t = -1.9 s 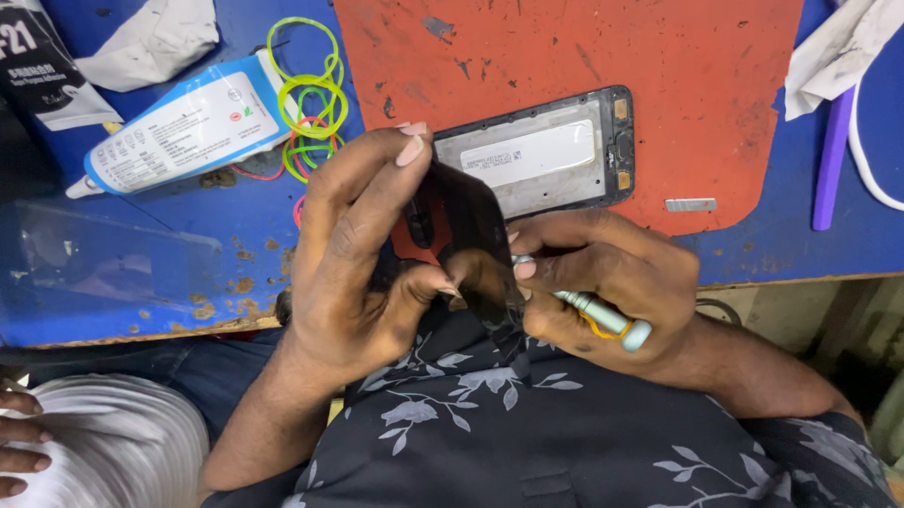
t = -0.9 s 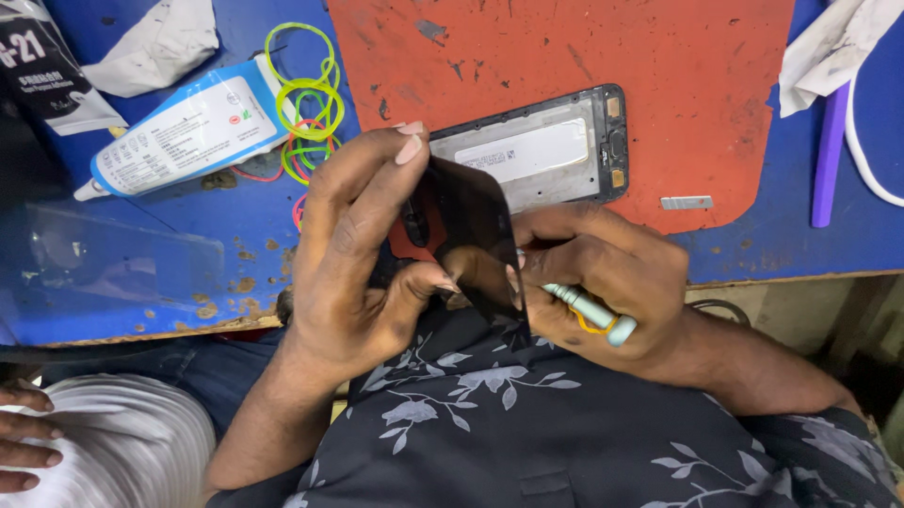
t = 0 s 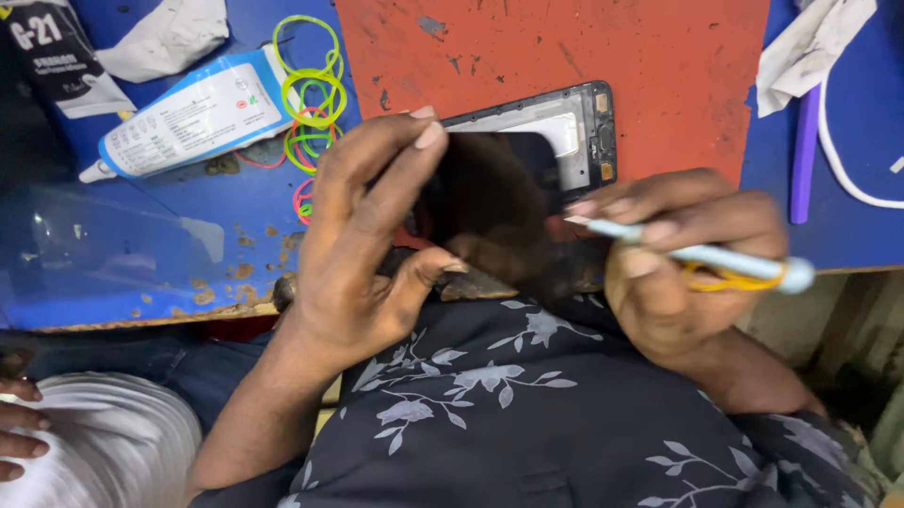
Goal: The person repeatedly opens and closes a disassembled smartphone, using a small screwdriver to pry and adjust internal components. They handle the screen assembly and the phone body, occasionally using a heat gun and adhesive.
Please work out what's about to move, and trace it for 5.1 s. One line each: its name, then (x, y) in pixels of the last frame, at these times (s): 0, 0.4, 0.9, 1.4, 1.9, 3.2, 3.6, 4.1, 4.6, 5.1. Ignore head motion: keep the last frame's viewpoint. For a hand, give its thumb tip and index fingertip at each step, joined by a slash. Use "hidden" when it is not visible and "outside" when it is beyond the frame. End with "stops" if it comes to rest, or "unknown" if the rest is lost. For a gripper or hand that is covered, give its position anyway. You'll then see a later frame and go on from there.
black phone screen assembly: (487, 209) (519, 168) (511, 168) hidden hidden hidden hidden hidden hidden hidden
phone body with battery and circuit board: (525, 124) (498, 132) (458, 144) (408, 159) (417, 154) (405, 161) stops
light blue screwdriver with yellow band: (685, 251) (824, 237) (810, 245) (808, 284) (572, 285) (644, 208) stops
left hand: (473, 257)/(435, 135) (470, 245)/(488, 127) (463, 250)/(496, 129) (373, 289)/(425, 122) (409, 286)/(429, 127) (328, 280)/(450, 138) (332, 283)/(444, 132) (330, 279)/(446, 129) (335, 282)/(447, 127) (336, 293)/(448, 131)
right hand: (640, 247)/(668, 223) (792, 229)/(856, 226) (776, 226)/(836, 219) (787, 296)/(819, 252) (510, 284)/(531, 313) (641, 216)/(640, 199) (650, 213)/(638, 202) (643, 211)/(634, 201) stops

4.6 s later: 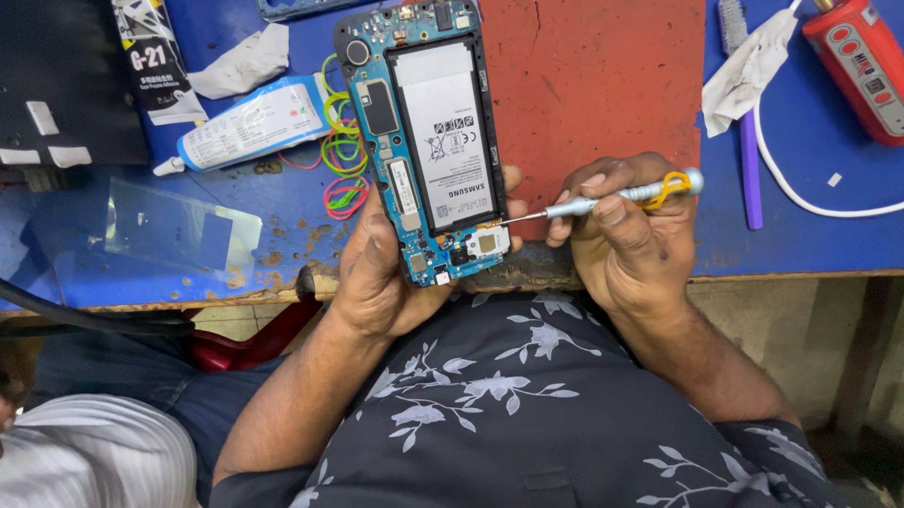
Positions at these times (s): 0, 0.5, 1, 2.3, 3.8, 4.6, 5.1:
phone body with battery and circuit board: (425, 141) (424, 144) (425, 145) (423, 154) (385, 125) (487, 135) hidden
light blue screwdriver with yellow band: (603, 202) (604, 204) (605, 206) (615, 205) (700, 214) (536, 258) (712, 174)
left hand: (369, 223)/(456, 137) (369, 232)/(457, 141) (372, 232)/(461, 145) (376, 242)/(454, 139) (358, 222)/(401, 108) (459, 249)/(461, 152) (476, 229)/(450, 119)
right hand: (605, 203)/(600, 196) (607, 207)/(601, 196) (606, 210)/(599, 199) (628, 206)/(620, 201) (662, 202)/(647, 200) (482, 247)/(499, 224) (640, 171)/(636, 145)

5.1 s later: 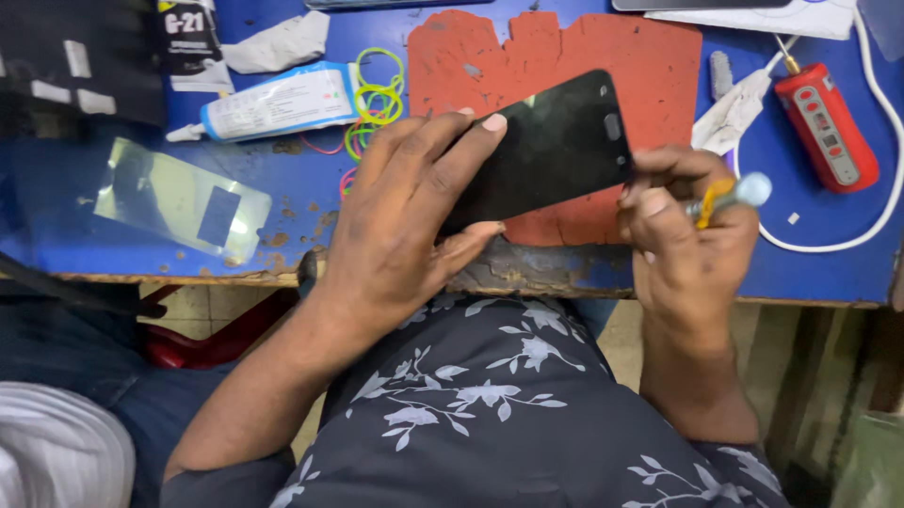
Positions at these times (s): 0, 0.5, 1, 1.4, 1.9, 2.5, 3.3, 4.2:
black phone screen assembly: (516, 155) (514, 174) (513, 179) (477, 177) (470, 187) (443, 181) (355, 138) (446, 215)
light blue screwdriver with yellow band: (706, 205) (651, 215) (670, 228) (640, 247) (531, 274) (566, 260) (640, 247) (566, 277)
left hand: (490, 236)/(490, 128) (479, 239)/(515, 135) (485, 245)/(506, 126) (482, 244)/(433, 123) (476, 247)/(424, 137) (461, 249)/(396, 134) (313, 189)/(381, 125) (456, 260)/(419, 158)
right hand: (644, 196)/(640, 173) (630, 230)/(593, 173) (674, 232)/(612, 185) (633, 232)/(588, 192) (524, 286)/(476, 242) (567, 258)/(524, 243) (713, 222)/(636, 249) (530, 277)/(542, 259)

